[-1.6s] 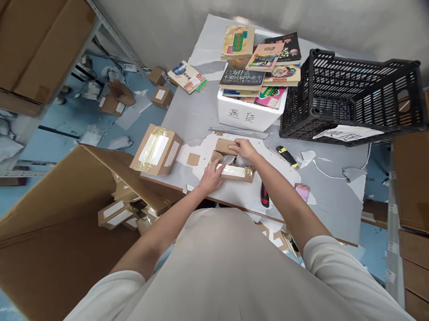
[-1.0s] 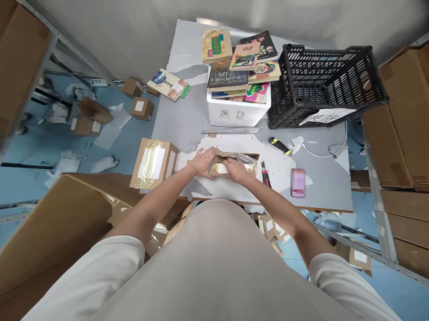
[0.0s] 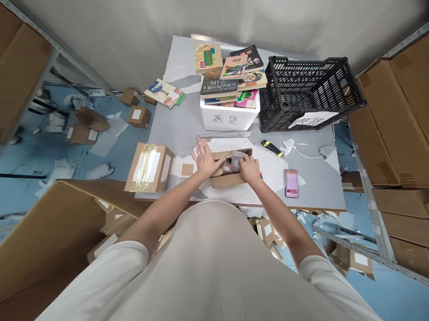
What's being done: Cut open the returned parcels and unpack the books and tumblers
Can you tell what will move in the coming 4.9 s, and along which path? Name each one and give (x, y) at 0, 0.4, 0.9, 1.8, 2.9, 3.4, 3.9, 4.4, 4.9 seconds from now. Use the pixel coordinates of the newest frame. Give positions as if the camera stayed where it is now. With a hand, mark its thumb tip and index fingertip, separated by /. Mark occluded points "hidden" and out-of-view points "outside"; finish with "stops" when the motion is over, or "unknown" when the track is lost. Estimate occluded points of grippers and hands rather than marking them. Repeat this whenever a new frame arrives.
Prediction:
small brown cardboard box with torn flaps: (229, 169) (234, 166) (233, 165) (229, 164) (221, 164) (219, 160) (216, 153) stops
pink book with colorful cover picture: hidden hidden hidden hidden hidden hidden (232, 164) (219, 165) (219, 167)
white foam wrapping sheet: (235, 162) (235, 162) (235, 162) (235, 162) (219, 166) (226, 163) (237, 169) (204, 152) (201, 153)
left hand: (223, 158)/(206, 140) (219, 157)/(222, 148) (216, 163)/(211, 142) (211, 156)/(215, 145) (209, 178)/(213, 148) (211, 176)/(212, 145) (240, 201)/(233, 168) (197, 162)/(204, 154) (192, 159)/(197, 153)
right hand: (241, 167)/(240, 163) (260, 163)/(254, 160) (260, 169)/(255, 164) (258, 172)/(251, 167) (227, 174)/(223, 167) (235, 162)/(231, 163) (237, 187)/(232, 179) (233, 222)/(227, 196) (226, 169)/(227, 167)

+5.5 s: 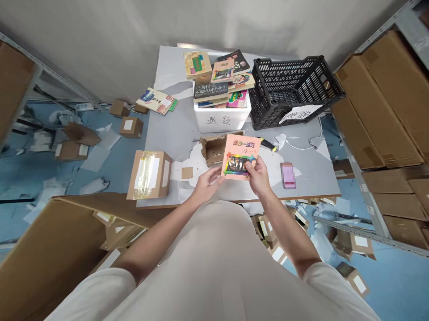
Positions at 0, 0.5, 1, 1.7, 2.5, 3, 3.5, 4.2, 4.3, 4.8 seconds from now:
pink book with colorful cover picture: (241, 158) (244, 163) (235, 152) (238, 161) (231, 154) (245, 106) (239, 81) stops
white foam wrapping sheet: (191, 168) (191, 168) (191, 168) (191, 168) (191, 168) (191, 168) (186, 177) (193, 177) (192, 176) (190, 170)
left hand: (222, 179)/(223, 167) (227, 172)/(233, 174) (223, 169)/(225, 166) (228, 175)/(232, 176) (212, 165)/(214, 166) (202, 162)/(205, 163) (205, 196)/(191, 179) (183, 187)/(187, 183) (183, 185)/(184, 179) (192, 178)/(189, 168)
right hand: (247, 161)/(247, 157) (260, 138)/(242, 139) (255, 137)/(250, 138) (250, 146)/(243, 131) (248, 133)/(240, 133) (256, 94)/(258, 89) (259, 88)/(263, 72) (256, 186)/(259, 179) (254, 190)/(255, 182) (234, 196)/(234, 191)

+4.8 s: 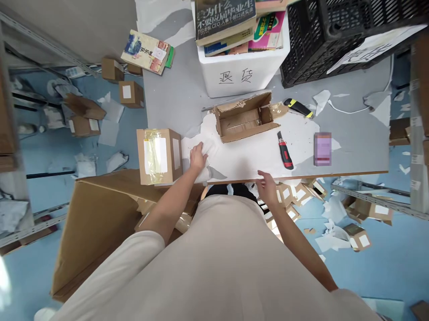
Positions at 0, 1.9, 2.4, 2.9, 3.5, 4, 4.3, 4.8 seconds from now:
small brown cardboard box with torn flaps: (245, 118) (258, 122) (398, 238) (342, 249) hidden hidden hidden hidden
small cardboard parcel with yellow tape and white labels: (160, 156) (160, 156) (160, 156) (160, 156) (160, 156) (160, 158) (229, 146) (247, 146)
left hand: (206, 156)/(202, 144) (232, 151)/(222, 138) (308, 195)/(308, 175) unknown
right hand: (256, 178)/(255, 172) (262, 137)/(267, 128) (330, 237)/(332, 230) (327, 261)/(329, 262) (246, 152)/(244, 145) (177, 142)/(175, 133) (256, 153)/(258, 149) (277, 156)/(284, 148)

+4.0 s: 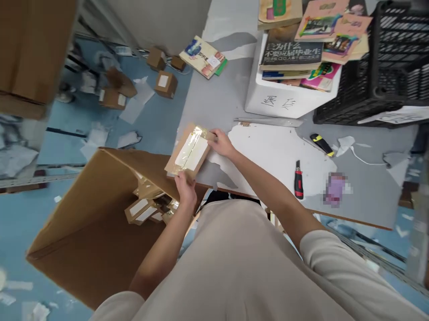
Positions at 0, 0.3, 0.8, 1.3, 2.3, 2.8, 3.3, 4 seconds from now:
small cardboard parcel with yellow tape and white labels: (191, 152) (257, 160) (274, 166) (272, 162) (270, 161) (271, 160) (271, 165) (270, 168)
red and black utility knife: (298, 181) (298, 181) (299, 175) (278, 163) (270, 163) (270, 163) (316, 164) (315, 181)
left hand: (181, 170)/(182, 166) (240, 168)/(231, 153) (256, 171)/(245, 154) (257, 178)/(263, 171) (256, 176)/(263, 170) (257, 177)/(263, 169) (248, 176)/(251, 167) (248, 165)/(244, 162)
right hand: (209, 142)/(209, 134) (279, 175)/(281, 172) (293, 183)/(301, 177) (290, 174)/(282, 158) (277, 168)/(259, 160) (276, 169)/(260, 160) (312, 172)/(319, 161) (293, 171)/(287, 168)

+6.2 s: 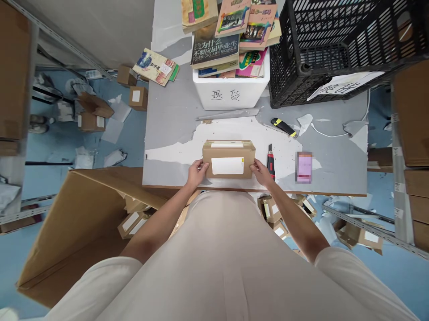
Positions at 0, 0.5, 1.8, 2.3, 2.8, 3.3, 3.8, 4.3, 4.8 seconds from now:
red and black utility knife: (271, 163) (271, 163) (269, 158) (244, 144) (227, 155) (233, 153) (272, 157) (271, 170) (264, 162)
left hand: (208, 164)/(207, 161) (203, 164)/(205, 160) (207, 156)/(207, 162) (211, 166)/(206, 158) (216, 171)/(221, 162) (215, 169)/(221, 162) (212, 168)/(221, 161) (230, 172)/(228, 148) (233, 168)/(230, 141)
right hand: (250, 167)/(248, 161) (253, 168)/(248, 162) (262, 166)/(271, 158) (250, 155)/(245, 138) (233, 159)/(216, 155) (236, 158)/(222, 154) (287, 163)/(263, 157) (271, 169)/(270, 158) (267, 171)/(264, 157)

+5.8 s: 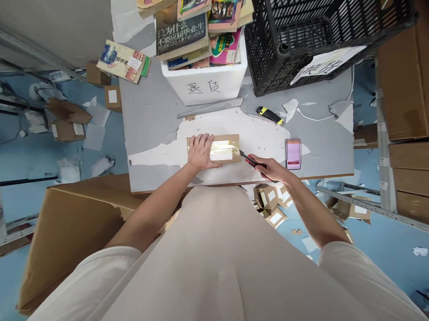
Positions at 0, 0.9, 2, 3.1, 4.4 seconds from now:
red and black utility knife: (253, 161) (245, 156) (234, 173) (253, 154) (267, 159)
left hand: (221, 163)/(214, 136) (190, 142)/(192, 140) (208, 126)/(209, 117) (216, 162)/(207, 134) (217, 163)/(203, 135)
right hand: (256, 168)/(250, 156) (240, 150)/(245, 152) (232, 168)/(233, 170) (249, 153)/(249, 143) (260, 166)/(261, 154)

